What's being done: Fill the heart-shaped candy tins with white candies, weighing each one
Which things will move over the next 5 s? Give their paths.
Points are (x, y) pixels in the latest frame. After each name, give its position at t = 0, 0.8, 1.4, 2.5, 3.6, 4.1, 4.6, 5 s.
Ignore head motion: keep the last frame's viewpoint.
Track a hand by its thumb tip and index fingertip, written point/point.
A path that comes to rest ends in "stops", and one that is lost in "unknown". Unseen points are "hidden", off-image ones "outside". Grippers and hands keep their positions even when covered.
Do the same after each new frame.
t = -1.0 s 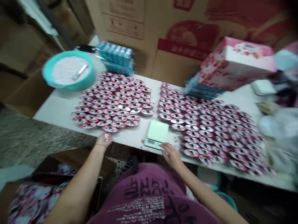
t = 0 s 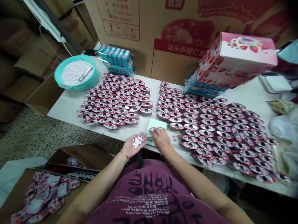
pink candy tin: (157, 129) (157, 130) (154, 130) (156, 130) (154, 129) (153, 130) (124, 128) (124, 128)
pink candy tin: (190, 146) (190, 146) (190, 146) (190, 146) (190, 146) (190, 146) (190, 146) (203, 158)
handful of white candies: (137, 141) (135, 147) (137, 143) (128, 146) (136, 146) (128, 147) (117, 140) (122, 141)
left hand: (138, 136)/(143, 133) (138, 140)/(140, 139) (138, 137)/(143, 136) (129, 141)/(133, 138) (138, 139)/(141, 138) (130, 141)/(134, 140) (119, 136)/(120, 135) (125, 137)/(125, 135)
right hand: (151, 137)/(150, 135) (142, 144)/(139, 143) (159, 129)/(156, 128) (161, 135)/(161, 126) (140, 143)/(139, 142) (155, 133)/(154, 127) (148, 135)/(146, 130) (205, 163)/(205, 161)

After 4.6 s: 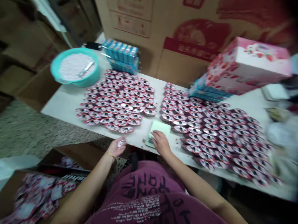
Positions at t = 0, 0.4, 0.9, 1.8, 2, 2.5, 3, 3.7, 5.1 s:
pink candy tin: (191, 149) (207, 162) (164, 136) (164, 133) stops
handful of white candies: (121, 143) (126, 144) (143, 146) (136, 158) (137, 155) (140, 152) (137, 158) (142, 154) (136, 155)
left hand: (123, 138)/(124, 137) (129, 139)/(129, 138) (143, 140)/(148, 139) (138, 149)/(141, 148) (139, 147)/(145, 146) (142, 145)/(148, 143) (141, 149)/(147, 147) (143, 146)/(150, 145) (139, 146)/(143, 145)
right hand: (154, 139)/(152, 134) (209, 168)/(209, 166) (171, 140)/(170, 142) (140, 157)/(138, 157) (154, 147)/(150, 147) (165, 135)/(162, 133) (143, 158)/(141, 158) (156, 147)/(152, 144) (174, 137)/(170, 135)

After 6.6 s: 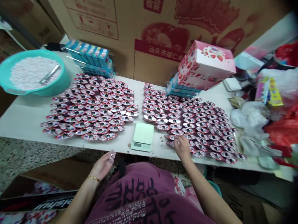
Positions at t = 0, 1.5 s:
pink candy tin: (173, 144) (145, 134)
handful of white candies: (111, 158) (123, 153)
left hand: (111, 156)/(112, 151) (120, 152)/(125, 149)
right hand: (173, 140)/(171, 137) (137, 143)/(136, 142)

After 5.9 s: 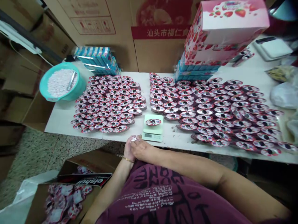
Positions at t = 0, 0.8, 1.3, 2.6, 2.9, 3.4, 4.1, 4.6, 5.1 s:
pink candy tin: (153, 122) (149, 122) (150, 123) (139, 126) (127, 129) stops
pink candy tin: (157, 109) (157, 109) (157, 109) (157, 109) (157, 109) (155, 109) (153, 124) (153, 124) (149, 125)
handful of white candies: (134, 139) (135, 132) (125, 145) (121, 148) (119, 146) (124, 144) (133, 148) (132, 147) (139, 131)
left hand: (134, 135)/(136, 138) (134, 127)/(135, 127) (124, 140)/(124, 140) (120, 142)/(120, 142) (118, 141)/(119, 140) (124, 139)/(125, 138) (136, 142)/(138, 139) (134, 140)/(135, 139) (140, 126)/(141, 125)
right hand: (134, 149)/(132, 150) (153, 123)/(150, 121) (163, 121)/(162, 119) (141, 129)/(138, 123) (132, 131)/(127, 126) (156, 113)/(157, 113) (138, 149)/(135, 148) (137, 148)/(136, 147) (152, 125)/(148, 124)

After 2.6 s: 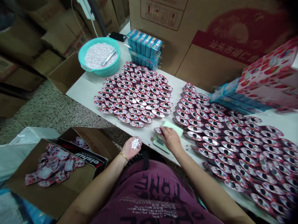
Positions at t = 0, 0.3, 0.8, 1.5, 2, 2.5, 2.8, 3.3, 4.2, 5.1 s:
pink candy tin: (159, 131) (146, 127) stops
pink candy tin: (181, 121) (181, 121) (181, 121) (175, 135) (175, 135) (170, 134) (172, 134) (174, 136) stops
handful of white candies: (136, 144) (132, 141) (140, 142) (147, 149) (147, 148) (161, 137) (158, 140) (143, 151) (150, 150) (152, 147)
left hand: (136, 138)/(137, 138) (134, 136)/(135, 135) (141, 137)/(143, 136) (151, 144)/(155, 143) (151, 142)/(152, 142) (163, 132)/(165, 132) (160, 136)/(162, 135) (148, 146)/(151, 145) (151, 145)/(155, 144) (154, 142)/(157, 141)
right hand: (162, 135)/(160, 127) (151, 132)/(148, 125) (182, 125)/(182, 126) (153, 154)/(150, 151) (152, 151)/(152, 151) (177, 137)/(173, 134) (177, 140)/(173, 135) (147, 155)/(147, 155) (158, 153)/(156, 150) (158, 151)/(157, 150)

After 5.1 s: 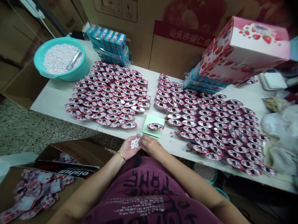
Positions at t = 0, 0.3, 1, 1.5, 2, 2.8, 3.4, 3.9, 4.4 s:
pink candy tin: (156, 127) (153, 126) (155, 127) (154, 104) (145, 76) (146, 79) stops
pink candy tin: (164, 77) (164, 77) (164, 77) (164, 77) (164, 77) (151, 125) (155, 124) stops
handful of white candies: (135, 143) (134, 141) (123, 143) (115, 141) (106, 145) (124, 139) (127, 152) (129, 150) (133, 143)
left hand: (137, 138)/(139, 136) (135, 136)/(138, 134) (124, 138)/(125, 136) (117, 136)/(118, 135) (109, 140)/(106, 138) (124, 133)/(126, 131) (130, 143)/(131, 143) (132, 144)/(134, 143) (134, 138)/(139, 136)
right hand: (141, 145)/(140, 145) (158, 127)/(155, 125) (165, 128)/(165, 123) (157, 108)/(156, 101) (148, 76)/(150, 72) (153, 125)/(150, 119) (132, 150)/(131, 150) (135, 150)/(133, 150) (151, 132)/(148, 130)

